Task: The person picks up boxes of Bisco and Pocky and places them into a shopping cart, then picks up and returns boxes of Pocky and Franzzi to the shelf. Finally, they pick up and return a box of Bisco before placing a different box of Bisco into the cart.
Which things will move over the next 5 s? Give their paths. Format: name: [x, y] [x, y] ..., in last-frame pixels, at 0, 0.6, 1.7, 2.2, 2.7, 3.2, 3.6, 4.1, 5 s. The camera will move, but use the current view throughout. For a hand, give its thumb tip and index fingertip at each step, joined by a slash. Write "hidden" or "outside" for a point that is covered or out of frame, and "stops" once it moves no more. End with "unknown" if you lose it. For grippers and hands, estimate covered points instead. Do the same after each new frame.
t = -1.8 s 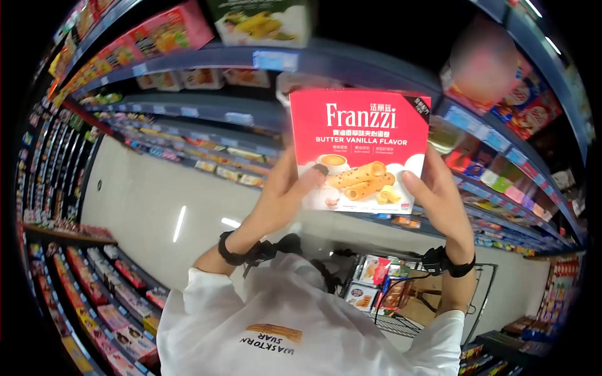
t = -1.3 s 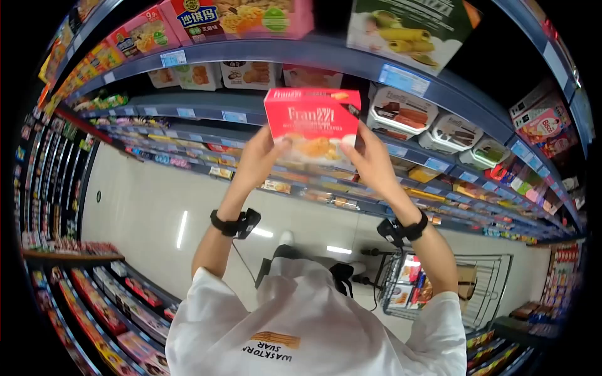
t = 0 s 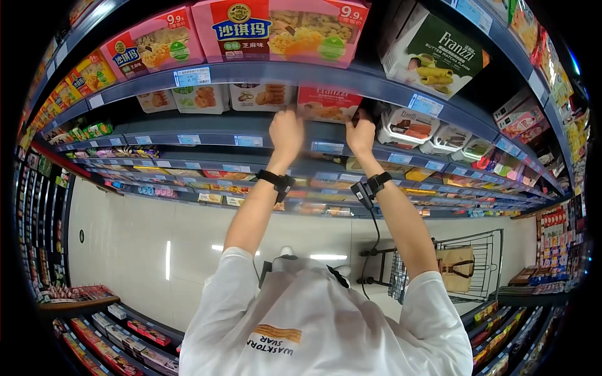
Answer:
red Franzzi box: [412, 260] [412, 260] [412, 260] [414, 259] [408, 261] [447, 261] [429, 207] [332, 139] [329, 110]
left hand: [301, 116]/[294, 111] [299, 117]/[293, 112] [450, 258]/[451, 256] [426, 264]/[427, 258] [418, 261]/[418, 248] [451, 265]/[456, 249] [423, 231]/[412, 205] [316, 167]/[290, 139] [319, 135]/[294, 112]
right hand: [349, 118]/[356, 115] [348, 119]/[355, 114] [450, 259]/[448, 255] [413, 270]/[414, 274] [409, 267]/[405, 269] [445, 272]/[440, 274] [441, 229]/[437, 221] [368, 166]/[369, 152] [356, 126]/[360, 119]

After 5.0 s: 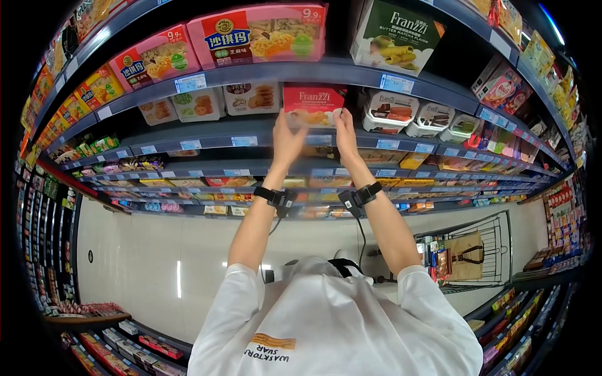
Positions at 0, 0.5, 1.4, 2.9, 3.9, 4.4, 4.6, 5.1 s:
brown Pocky box: [442, 263] [442, 263] [442, 263] [447, 263] [490, 274] [431, 275] [410, 282] [410, 281]
left hand: [306, 127]/[282, 109] [306, 139]/[301, 135] [448, 283]/[444, 285] [462, 251]/[459, 249] [499, 282]/[499, 270] [443, 270]/[437, 267] [425, 269]/[418, 265] [424, 264]/[416, 262]
right hand: [337, 113]/[343, 109] [345, 141]/[352, 134] [443, 280]/[439, 277] [464, 269]/[459, 271] [511, 280]/[509, 276] [453, 282]/[449, 282] [429, 288]/[426, 291] [429, 286]/[426, 289]

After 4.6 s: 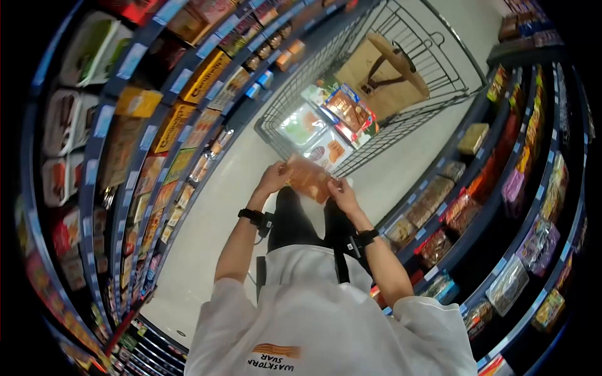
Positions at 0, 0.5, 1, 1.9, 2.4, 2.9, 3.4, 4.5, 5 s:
brown Pocky box: [309, 179] [310, 163] [341, 146] [399, 84] [417, 66] [417, 72] outside hidden hidden
left hand: [294, 168]/[287, 165] [299, 154]/[292, 153] [329, 136]/[318, 138] [381, 78]/[370, 83] [406, 56]/[399, 60] [410, 60]/[400, 66] outside unknown
right hand: [328, 181]/[332, 183] [329, 175]/[332, 178] [360, 158]/[357, 163] [415, 91]/[410, 99] [428, 79]/[424, 84] [429, 80]/[425, 84] outside unknown

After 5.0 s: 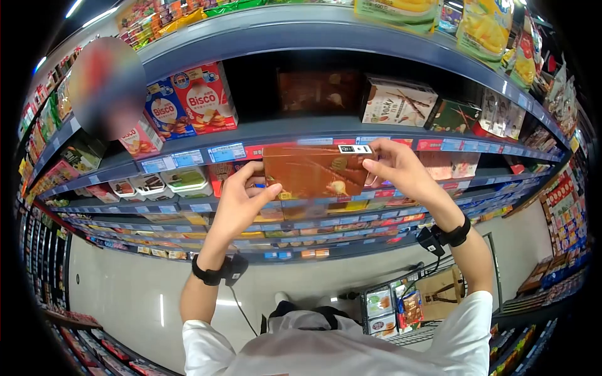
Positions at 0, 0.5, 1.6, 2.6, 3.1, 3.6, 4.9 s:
brown Pocky box: [316, 171] [312, 168] [302, 103] [309, 96] [319, 95] stops
left hand: [279, 186]/[274, 169] [268, 182]/[267, 167] [270, 103]/[261, 94] [280, 99]/[271, 86] [278, 97]/[260, 77] [375, 233]/[380, 226] [407, 364]/[406, 359]
right hand: [366, 162]/[364, 156] [359, 152]/[358, 151] [338, 113]/[335, 90] [333, 111]/[333, 86] [345, 137]/[345, 104] [382, 236]/[393, 216] [429, 354]/[428, 347]

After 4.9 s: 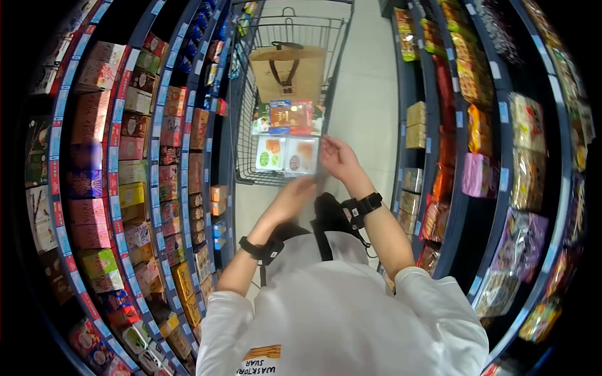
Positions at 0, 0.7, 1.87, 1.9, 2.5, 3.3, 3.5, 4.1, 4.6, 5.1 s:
brown Pocky box: [290, 117] [290, 117] [262, 104] [259, 106] [130, 257] [83, 304] [67, 305] [62, 287] [58, 280] [58, 278]
left hand: [314, 188]/[314, 180] [273, 123]/[276, 124] [238, 116]/[231, 110] [234, 118]/[225, 113] [133, 307]/[124, 303] [102, 340]/[95, 340] [89, 339]/[83, 340] [77, 308]/[73, 317] [76, 303]/[72, 311] [76, 301]/[71, 310]
right hand: [330, 138]/[318, 136] [302, 121]/[299, 122] [289, 107]/[291, 101] [288, 107]/[289, 101] [142, 243]/[134, 220] [79, 297]/[67, 282] [62, 301]/[51, 289] [61, 283]/[49, 270] [62, 278]/[52, 266] [65, 284]/[58, 278]

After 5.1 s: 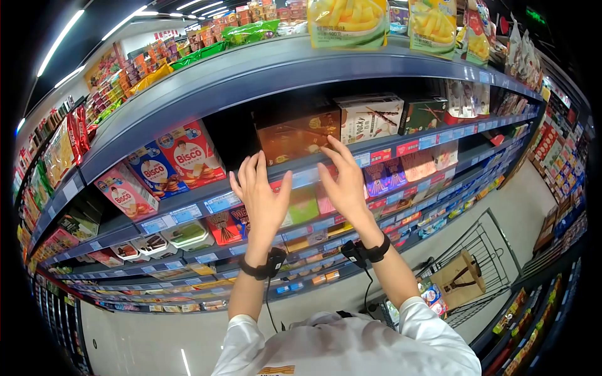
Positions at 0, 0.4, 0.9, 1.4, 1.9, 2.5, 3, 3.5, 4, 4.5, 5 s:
blue Bisco box: [431, 295] [431, 295] [431, 295] [431, 295] [431, 295] [431, 295] [431, 295] [439, 291] [455, 288] [451, 302] [384, 320]
red Bisco box: [438, 308] [438, 308] [438, 308] [438, 308] [438, 308] [438, 308] [437, 309] [447, 304] [476, 293] [483, 296] [410, 307]
left hand: [288, 176]/[262, 155] [278, 199]/[259, 177] [354, 289]/[356, 277] [405, 365]/[406, 363] [426, 359]/[423, 357] [429, 314]/[427, 311] [425, 301]/[420, 295] [430, 295]/[428, 296] [448, 298]/[441, 293] [443, 321]/[438, 312] [381, 342]/[371, 327]
right hand: [324, 167]/[326, 149] [322, 189]/[323, 173] [358, 279]/[355, 269] [405, 360]/[405, 355] [422, 358]/[416, 358] [433, 317]/[432, 317] [429, 315]/[430, 319] [444, 312]/[443, 317] [480, 308]/[476, 305] [489, 316]/[483, 309] [429, 326]/[422, 315]

